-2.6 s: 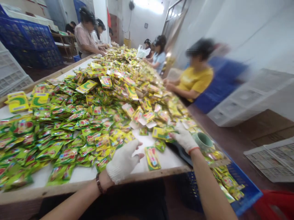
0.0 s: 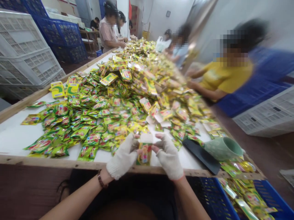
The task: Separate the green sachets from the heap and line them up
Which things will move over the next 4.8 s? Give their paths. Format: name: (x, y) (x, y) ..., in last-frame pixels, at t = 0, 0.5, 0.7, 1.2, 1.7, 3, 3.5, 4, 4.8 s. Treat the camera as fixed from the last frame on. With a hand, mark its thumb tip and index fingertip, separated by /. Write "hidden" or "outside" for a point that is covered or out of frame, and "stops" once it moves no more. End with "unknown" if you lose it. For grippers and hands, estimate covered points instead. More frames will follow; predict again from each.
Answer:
yellow-green snack box: hidden hidden hidden hidden hidden (167, 114) (160, 119) (137, 143) (139, 150)
small green sachet: hidden hidden hidden hidden hidden hidden hidden (156, 130) (150, 146)
left hand: (141, 148)/(141, 138) (143, 145)/(143, 143) (144, 144)/(144, 147) (141, 152)/(145, 154) (147, 130)/(149, 132) (144, 132)/(144, 127) (141, 129)/(153, 123) (136, 147)/(139, 141) (135, 152)/(138, 143)
right hand: (153, 145)/(152, 138) (151, 143)/(149, 143) (150, 144)/(149, 146) (152, 153)/(146, 153) (161, 128)/(157, 128) (166, 115)/(165, 115) (165, 113)/(164, 113) (155, 127)/(154, 127) (148, 142)/(148, 143)

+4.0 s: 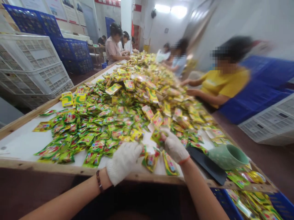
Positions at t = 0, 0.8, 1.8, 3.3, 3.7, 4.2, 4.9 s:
yellow-green snack box: (140, 150) (142, 157) (146, 157) (138, 159) (137, 160) (157, 156) (161, 161)
small green sachet: (158, 137) (153, 153) (152, 155) hidden hidden hidden hidden
left hand: (140, 154)/(142, 148) (139, 160)/(141, 150) (141, 158)/(145, 147) (136, 149)/(135, 150) (134, 153)/(136, 153) (135, 135)/(132, 136) (141, 137)/(137, 132)
right hand: (158, 134)/(156, 134) (151, 148)/(151, 150) (152, 150)/(152, 150) (144, 149)/(143, 150) (145, 153)/(141, 155) (163, 141)/(162, 144) (171, 142)/(168, 138)

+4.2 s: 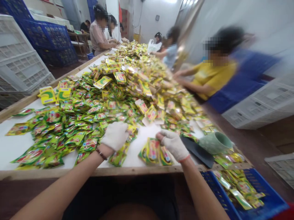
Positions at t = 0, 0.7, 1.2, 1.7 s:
small yellow sachet: (131, 130) (133, 133) (143, 136) (139, 126)
small green sachet: hidden (169, 132) (147, 132) hidden
left hand: (129, 131)/(126, 132) (136, 133)/(132, 128) (149, 138)/(145, 134) (140, 127)/(141, 124)
right hand: (158, 135)/(157, 138) (166, 135)/(163, 132) (148, 136)/(147, 130) (145, 116)/(146, 116)

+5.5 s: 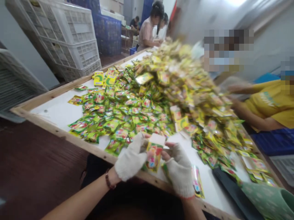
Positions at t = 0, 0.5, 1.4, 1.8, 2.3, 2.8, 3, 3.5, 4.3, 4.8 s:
yellow-green snack box: (154, 153) (157, 161) (155, 162) (154, 162) (193, 173) (198, 176) (198, 176) (198, 176) hidden hidden
small yellow sachet: hidden hidden hidden hidden (148, 138) (157, 141) (161, 143) (164, 140) (168, 135) (173, 131)
small green sachet: hidden hidden hidden hidden hidden hidden (184, 140) (183, 139) (179, 141) (186, 134)
left hand: (150, 151)/(151, 139) (162, 151)/(162, 143) (161, 153)/(158, 155) (156, 158)/(159, 160) (146, 135)/(151, 130) (161, 138)/(154, 136) (166, 143)/(156, 136) unknown
right hand: (163, 150)/(165, 143) (168, 152)/(167, 143) (164, 154)/(157, 152) (168, 166)/(160, 153) (199, 159)/(193, 159) (189, 141)/(188, 140) (190, 140)/(188, 139) (183, 141)/(187, 145) (185, 137)/(188, 143) (182, 133)/(179, 128)

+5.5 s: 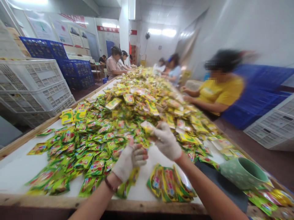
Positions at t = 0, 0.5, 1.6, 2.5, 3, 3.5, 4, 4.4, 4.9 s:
yellow-green snack box: (148, 128) (136, 159) (140, 167) (138, 176) (136, 181) (136, 183) (143, 182) stops
small green sachet: (154, 150) (151, 157) (150, 162) hidden hidden hidden hidden hidden hidden
left hand: (137, 138)/(143, 146) (138, 165)/(138, 150) (133, 174)/(139, 156) (135, 174)/(132, 161) (136, 171)/(136, 163) (134, 167)/(134, 172) (134, 157)/(134, 161) (139, 138)/(141, 136) (144, 146)/(140, 143)
right hand: (151, 137)/(150, 136) (149, 155)/(145, 150) (150, 161)/(148, 162) (149, 166)/(144, 158) unknown

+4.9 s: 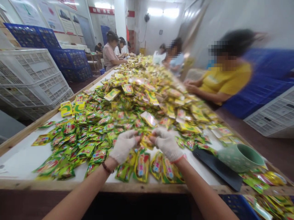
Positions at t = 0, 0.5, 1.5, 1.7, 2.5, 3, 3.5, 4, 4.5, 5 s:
yellow-green snack box: (149, 119) (149, 119) (144, 138) (142, 142) (146, 151) (142, 154) (131, 159) (129, 167) stops
small yellow and green sachets: (147, 140) (149, 140) (153, 139) (159, 136) (154, 149) hidden hidden hidden hidden hidden
left hand: (143, 135)/(140, 133) (151, 140)/(148, 138) unknown
right hand: (151, 137)/(152, 138) (150, 138)/(150, 134) (152, 137)/(151, 136) (158, 134)/(158, 131) (154, 148)/(152, 149) (144, 154)/(146, 161) (136, 154)/(133, 151) (134, 155)/(133, 158) (132, 156)/(131, 158) (138, 156)/(132, 155)

